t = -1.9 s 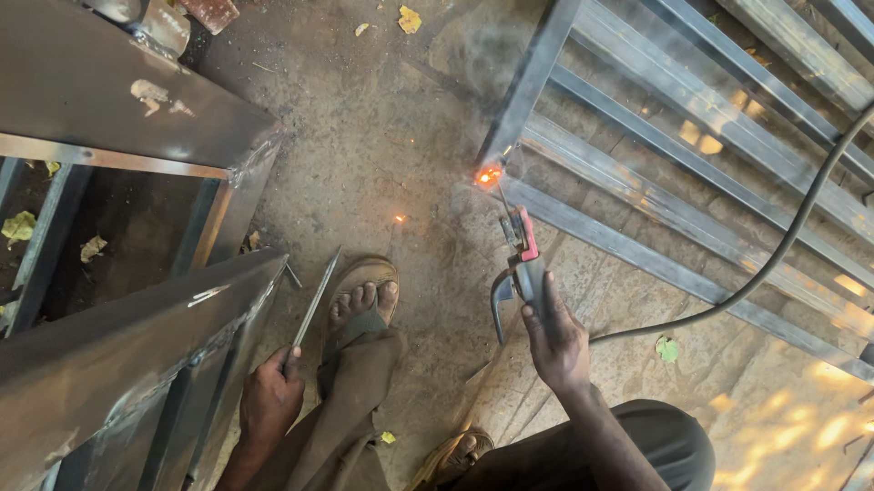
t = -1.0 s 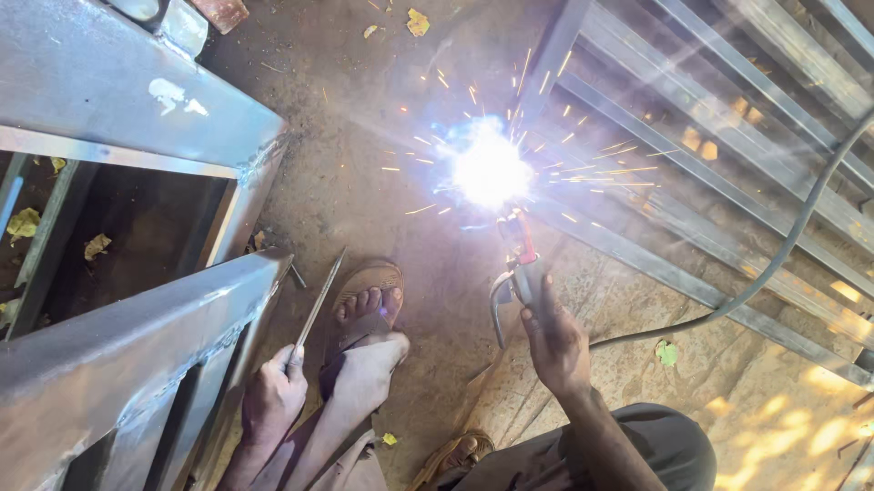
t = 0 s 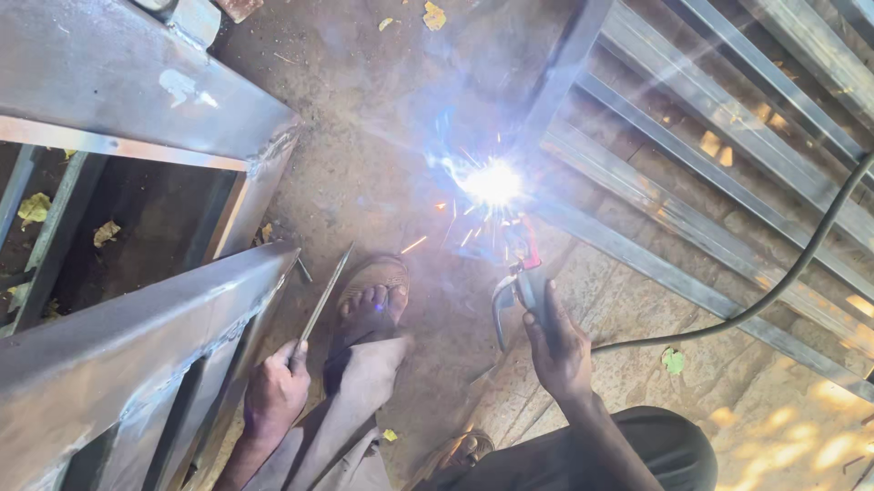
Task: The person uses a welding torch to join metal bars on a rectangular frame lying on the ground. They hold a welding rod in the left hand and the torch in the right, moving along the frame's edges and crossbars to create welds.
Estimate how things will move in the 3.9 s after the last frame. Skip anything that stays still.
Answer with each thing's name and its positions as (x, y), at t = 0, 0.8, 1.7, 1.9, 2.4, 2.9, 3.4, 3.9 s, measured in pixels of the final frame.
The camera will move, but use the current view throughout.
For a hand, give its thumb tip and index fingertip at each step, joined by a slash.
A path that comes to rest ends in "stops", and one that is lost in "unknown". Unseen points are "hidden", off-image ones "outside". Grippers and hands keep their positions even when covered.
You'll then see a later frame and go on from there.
black and red electrode holder: (531, 274) (532, 279) (517, 281) (524, 282) (531, 275) (530, 274) (527, 275) (562, 280)
short welding electrode stub: (513, 203) (517, 198) hidden hidden (510, 202) (523, 200) (537, 199) (551, 197)
right hand: (528, 311)/(549, 271) (527, 321)/(551, 276) (518, 319)/(527, 288) (521, 318)/(545, 276) (528, 314)/(553, 273) (527, 312)/(551, 268) (524, 310)/(542, 262) (532, 303)/(584, 283)

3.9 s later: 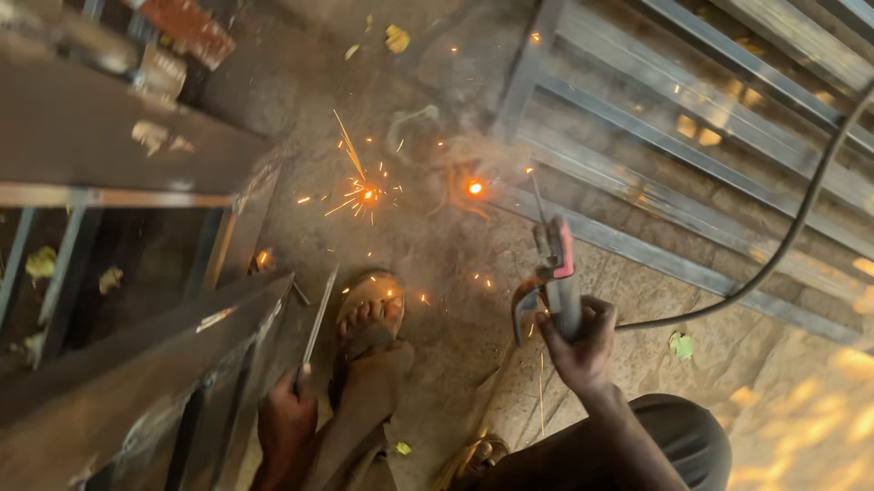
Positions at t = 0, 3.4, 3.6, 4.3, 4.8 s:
black and red electrode holder: (559, 277) (651, 241) (580, 256) (501, 233) (492, 230)
bunch of welding rods: (314, 334) hidden hidden outside outside
black welding cable: (784, 245) hidden (679, 337) (659, 332) (659, 334)
short welding electrode stub: (538, 196) hidden hidden (486, 142) hidden
right hand: (533, 303)/(581, 277) (696, 282)/(622, 252) (570, 307)/(563, 269) (452, 313)/(518, 243) (444, 306)/(506, 233)

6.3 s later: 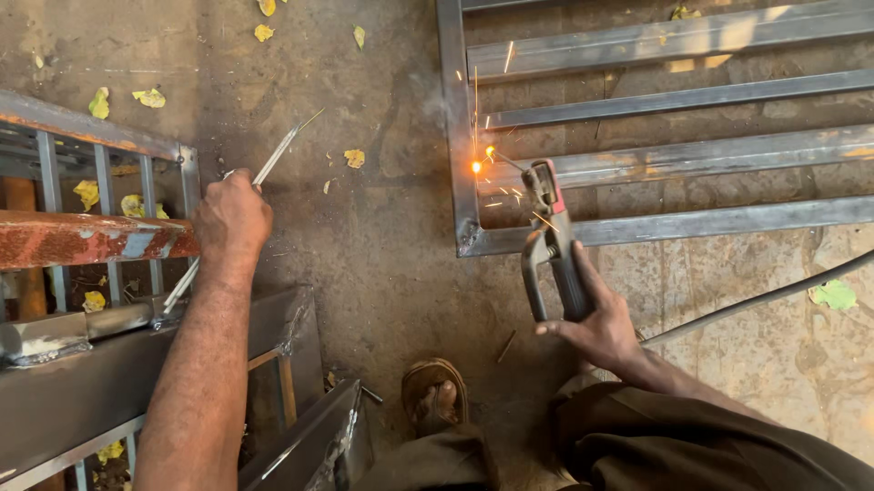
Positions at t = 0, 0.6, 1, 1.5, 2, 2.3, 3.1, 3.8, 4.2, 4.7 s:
black and red electrode holder: (554, 233) (544, 243) (539, 242) (540, 243) (586, 215) (542, 237) (502, 245) (508, 243) (513, 263) (515, 246)
bunch of welding rods: (232, 218) (219, 223) (223, 224) (222, 218) (228, 253) (230, 253) (251, 327) (273, 311) (275, 312) (261, 314)
black welding cable: (792, 288) (797, 289) (793, 289) (795, 290) (833, 266) (853, 254) (832, 244) (830, 242) (837, 240) (826, 247)
short welding electrode stub: (509, 162) (494, 178) (493, 181) (524, 149) (564, 107) (509, 159) (469, 184) (478, 182) stops
left hand: (262, 186)/(253, 180) (252, 189)/(238, 183) (256, 196)/(247, 193) (252, 187)/(247, 187) (264, 215)/(260, 218) (267, 209)/(265, 215) (286, 292)/(280, 291) (309, 279)/(306, 284) (306, 278)/(305, 283) (295, 286)/(292, 286)
right hand: (537, 335)/(576, 241) (535, 337)/(571, 244) (531, 339)/(564, 244) (533, 339)/(568, 244) (549, 315)/(610, 230) (523, 319)/(565, 241) (480, 325)/(524, 246) (491, 312)/(528, 245) (515, 303)/(538, 243) (502, 311)/(535, 247)

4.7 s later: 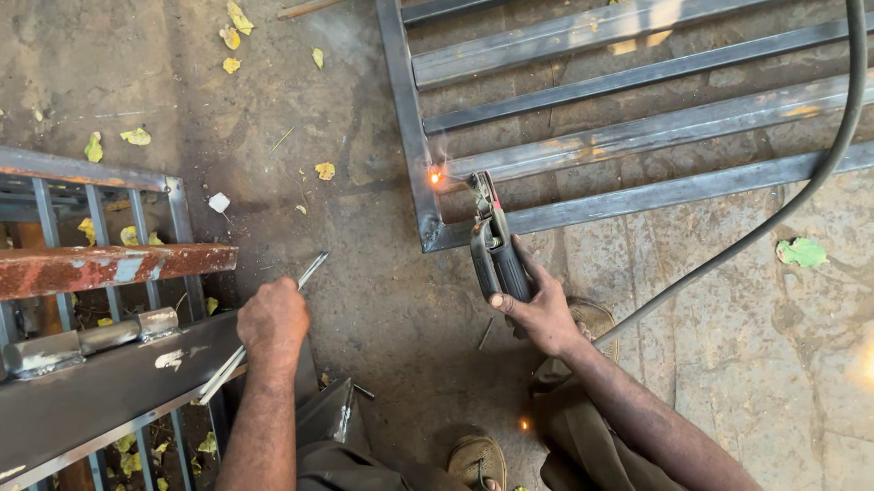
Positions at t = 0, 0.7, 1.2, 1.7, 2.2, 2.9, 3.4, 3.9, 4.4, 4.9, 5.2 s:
short welding electrode stub: (459, 180) (457, 170) (456, 162) (454, 174) hidden hidden hidden hidden (455, 181) hidden hidden
right hand: (487, 302)/(517, 238) (483, 302)/(511, 237) (485, 298)/(522, 227) (478, 297)/(515, 227) (475, 302)/(513, 230) (471, 306)/(508, 227) (474, 308)/(509, 236) (477, 311)/(511, 238) (482, 315)/(517, 240) (477, 316)/(513, 235) (479, 309)/(514, 240)

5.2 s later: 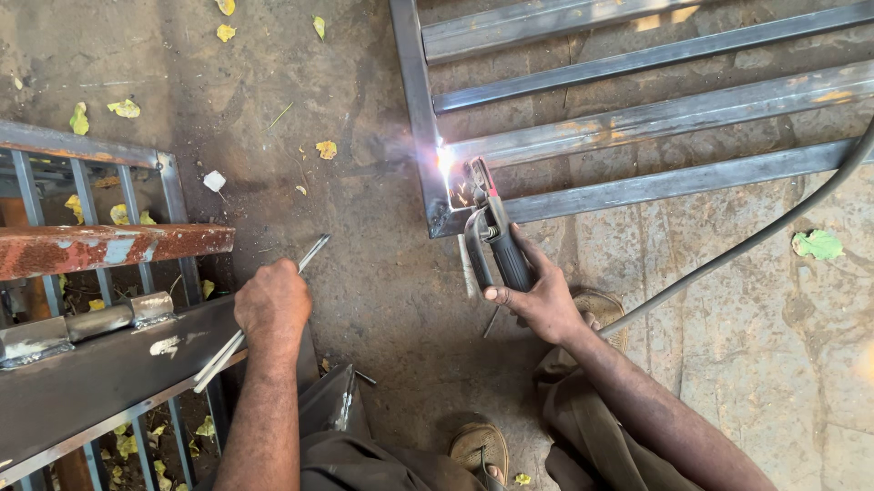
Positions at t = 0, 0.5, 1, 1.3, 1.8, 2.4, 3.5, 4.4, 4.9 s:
black welding cable: (799, 209) (801, 208) (796, 211) (795, 212) (794, 212) (796, 209) (789, 218) stops

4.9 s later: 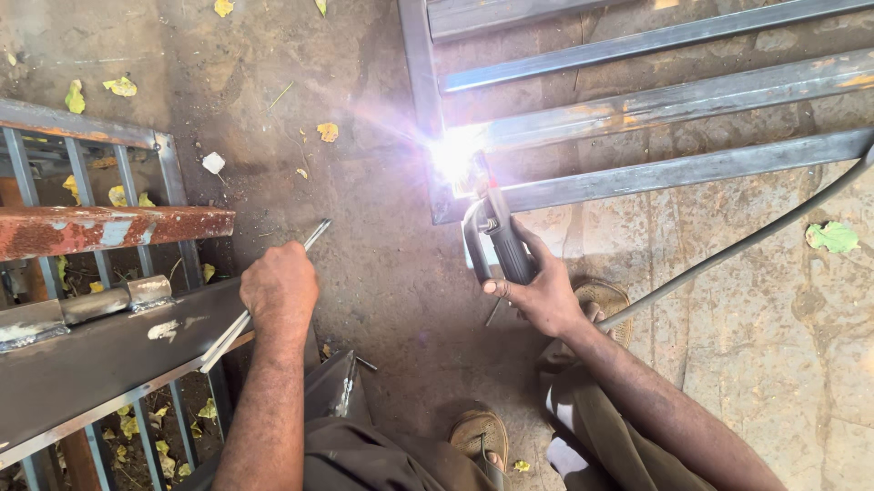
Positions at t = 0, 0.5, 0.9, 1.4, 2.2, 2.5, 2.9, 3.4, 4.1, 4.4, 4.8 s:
black and red electrode holder: (496, 217) (493, 218) (491, 218) (482, 218) (764, 243) (614, 179) (608, 190) (616, 263) (592, 255) (583, 270) (607, 271)
bunch of welding rods: (266, 295) (266, 296) (262, 297) (255, 296) (447, 303) (491, 287) (369, 250) (394, 280) (405, 275) (413, 263) (362, 254)
black welding cable: (798, 211) (800, 213) (800, 213) (794, 214) outside outside outside outside outside outside outside
short welding electrode stub: hidden hidden hidden hidden outside (550, 142) (550, 142) (550, 142) (550, 142) hidden hidden
single full-length welding rod: hidden hidden hidden hidden hidden hidden (414, 206) (443, 263) (435, 263) (455, 252) (438, 223)
left hand: (300, 266)/(295, 268) (300, 264)/(295, 267) (297, 266)/(293, 266) (289, 263)/(286, 263) (449, 280)/(460, 279) (489, 256)/(493, 254) (400, 239)/(384, 250) (436, 268)/(395, 288) (440, 271)/(402, 282) (428, 245)/(401, 239) (382, 243)/(359, 241)
right hand: (483, 290)/(521, 221) (480, 288)/(518, 209) (478, 290)/(516, 219) (485, 266)/(508, 212) (769, 305)/(717, 249) (598, 254)/(644, 173) (605, 244)/(628, 200) (668, 299)/(617, 266) (597, 325)/(615, 260) (609, 315)/(598, 265) (633, 324)/(618, 262)

